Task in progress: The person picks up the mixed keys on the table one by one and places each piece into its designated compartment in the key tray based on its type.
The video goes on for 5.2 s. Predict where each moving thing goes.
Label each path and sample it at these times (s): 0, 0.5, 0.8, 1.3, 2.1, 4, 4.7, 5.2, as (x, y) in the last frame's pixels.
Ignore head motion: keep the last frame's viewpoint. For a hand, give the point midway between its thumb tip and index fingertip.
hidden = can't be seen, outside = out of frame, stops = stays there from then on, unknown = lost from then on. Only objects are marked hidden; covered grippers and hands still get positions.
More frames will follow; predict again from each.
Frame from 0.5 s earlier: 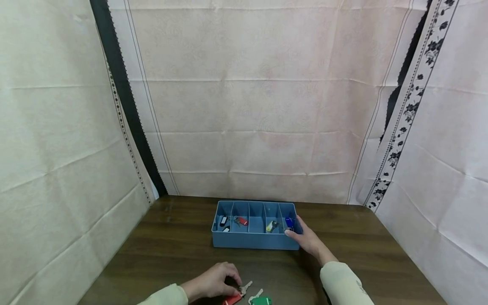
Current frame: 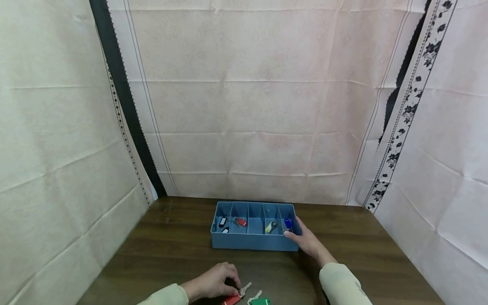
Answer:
key with red tag: (236, 298) (235, 299) (235, 299) (235, 299) (245, 285) (241, 233) (243, 214) (243, 211)
left hand: (238, 292) (238, 292) (239, 293) (240, 294) (238, 275) (234, 223) (236, 206) (237, 204)

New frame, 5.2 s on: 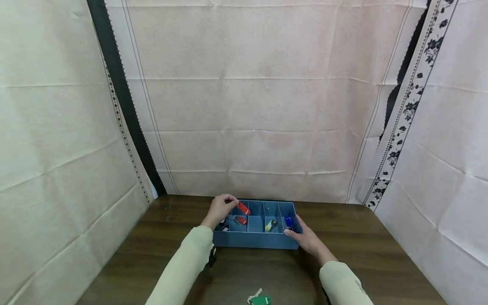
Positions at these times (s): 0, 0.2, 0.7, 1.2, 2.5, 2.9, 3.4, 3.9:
key with red tag: (243, 209) (243, 210) (240, 228) stops
left hand: (236, 202) (237, 203) (237, 204) (237, 204) (240, 216) (245, 227) (248, 245) (249, 266)

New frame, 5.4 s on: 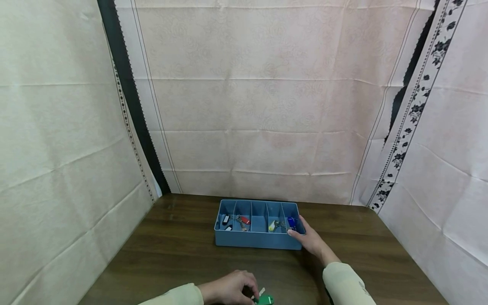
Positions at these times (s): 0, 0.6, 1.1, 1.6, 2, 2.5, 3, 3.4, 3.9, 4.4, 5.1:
key with green tag: (265, 299) (264, 298) (264, 297) (264, 290) (258, 285) (256, 268) (255, 253) (255, 242) (257, 232) (258, 219) (259, 211)
left hand: (255, 301) (254, 302) (256, 300) (258, 290) (258, 278) (256, 261) (255, 246) (255, 235) (256, 223) (258, 211) (258, 203)

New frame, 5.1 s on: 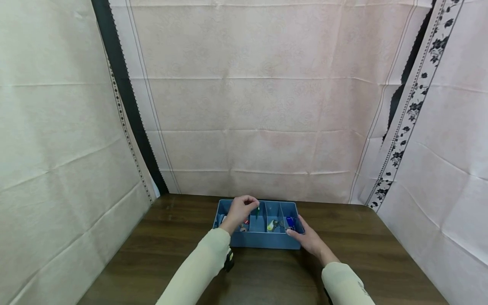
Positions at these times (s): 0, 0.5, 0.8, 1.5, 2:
key with green tag: (257, 211) (256, 210) (256, 211) (257, 229) (257, 229)

